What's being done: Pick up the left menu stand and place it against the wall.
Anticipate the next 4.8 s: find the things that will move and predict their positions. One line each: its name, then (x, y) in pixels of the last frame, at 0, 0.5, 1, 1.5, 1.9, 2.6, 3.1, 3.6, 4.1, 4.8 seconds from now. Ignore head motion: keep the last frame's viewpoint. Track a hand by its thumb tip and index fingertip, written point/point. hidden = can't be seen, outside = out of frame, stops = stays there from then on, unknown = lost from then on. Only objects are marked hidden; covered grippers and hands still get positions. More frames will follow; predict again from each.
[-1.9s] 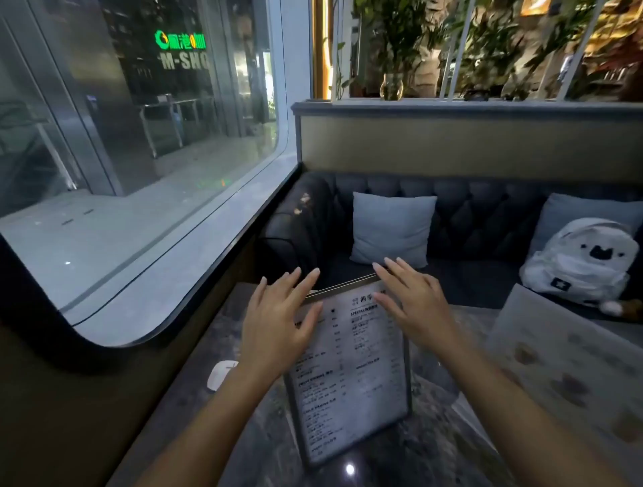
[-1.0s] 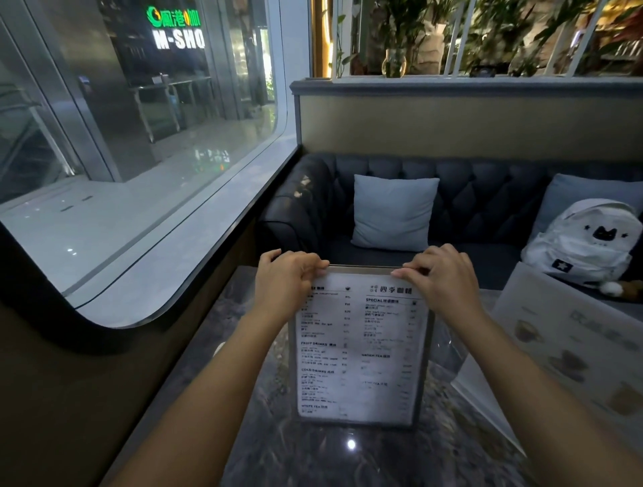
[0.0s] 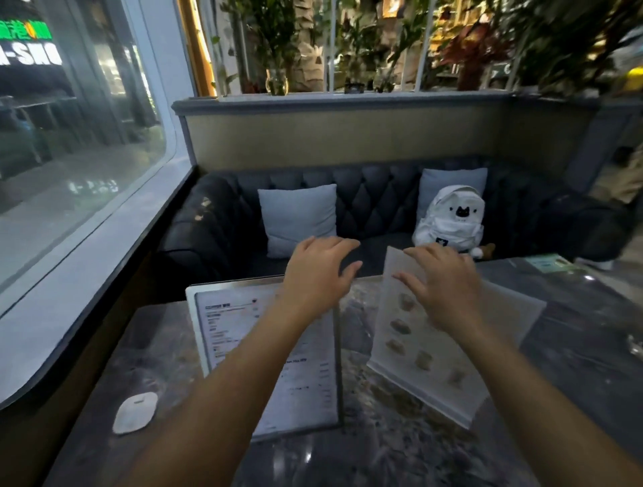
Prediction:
framed coffee text menu stand: (276, 359) (276, 359) (276, 359) (276, 359) (276, 359) (276, 359) (275, 352) (278, 351) (203, 388) outside
clear acrylic drink picture menu stand: (442, 339) (445, 335) (431, 330) (426, 330) (421, 328) stops
left hand: (361, 259)/(359, 239) (405, 261)/(427, 247) (393, 272)/(426, 258) (405, 277)/(413, 246) (330, 261)/(324, 232) (228, 305)/(189, 269) (220, 377)/(205, 349) (215, 383)/(216, 356) (120, 464)/(114, 444) outside
right hand: (400, 272)/(411, 254) (500, 293)/(476, 275) (483, 271)/(467, 261) (469, 266)/(463, 254) (397, 260)/(397, 242) (318, 300)/(341, 264) (324, 350)/(331, 328) (336, 349)/(332, 342) (267, 361)/(261, 354) (64, 484)/(51, 484)

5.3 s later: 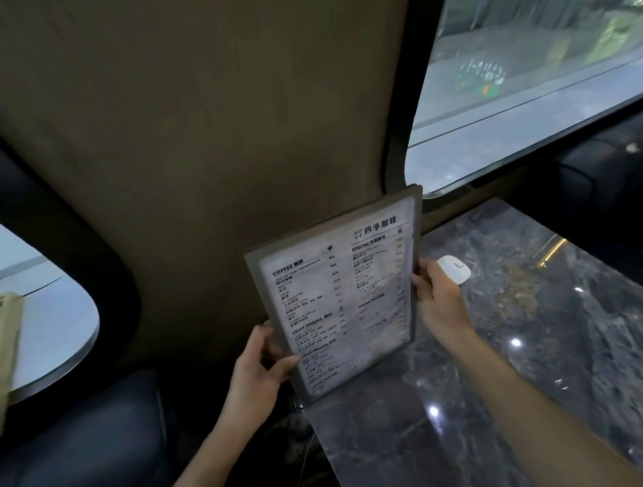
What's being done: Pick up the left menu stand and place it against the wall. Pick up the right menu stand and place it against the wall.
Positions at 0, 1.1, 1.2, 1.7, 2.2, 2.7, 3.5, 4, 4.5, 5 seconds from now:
framed coffee text menu stand: (344, 301) (316, 261) (311, 258) (304, 256) (292, 253) stops
clear acrylic drink picture menu stand: outside outside outside outside outside outside outside outside outside (476, 242)
left hand: (293, 357)/(291, 337) (278, 337)/(276, 330) (278, 335)/(276, 327) (278, 334)/(269, 335) (379, 364)/(367, 351) outside/(601, 452) outside outside (569, 311)/(576, 323) (408, 238)/(406, 248)
right hand: (412, 275)/(407, 266) (383, 291)/(387, 295) (378, 287)/(383, 291) (381, 289)/(385, 290) (457, 354)/(471, 329) outside outside outside outside (532, 238)/(546, 244)

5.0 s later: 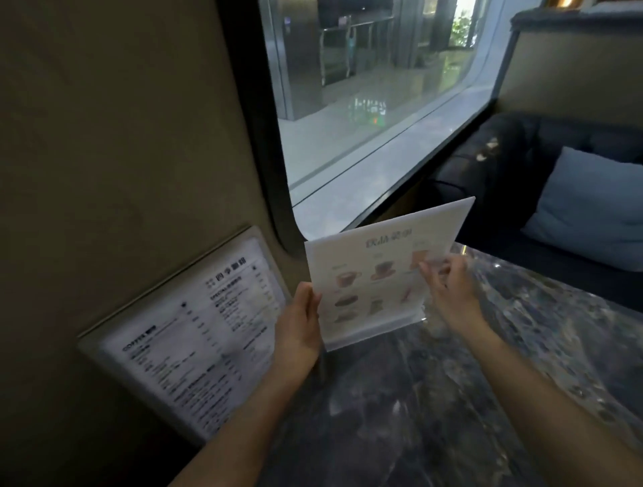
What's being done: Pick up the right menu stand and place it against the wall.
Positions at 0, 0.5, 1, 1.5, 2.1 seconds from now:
clear acrylic drink picture menu stand: (378, 279) (354, 270) (332, 252) (320, 242) (318, 240)
left hand: (317, 293)/(318, 305) (304, 256)/(298, 261) (286, 240)/(279, 244) (286, 239)/(278, 240) (285, 236)/(272, 211)
right hand: (421, 262)/(434, 263) (396, 251)/(405, 251) (371, 231)/(377, 237) (348, 220)/(351, 227) (347, 223)/(357, 215)

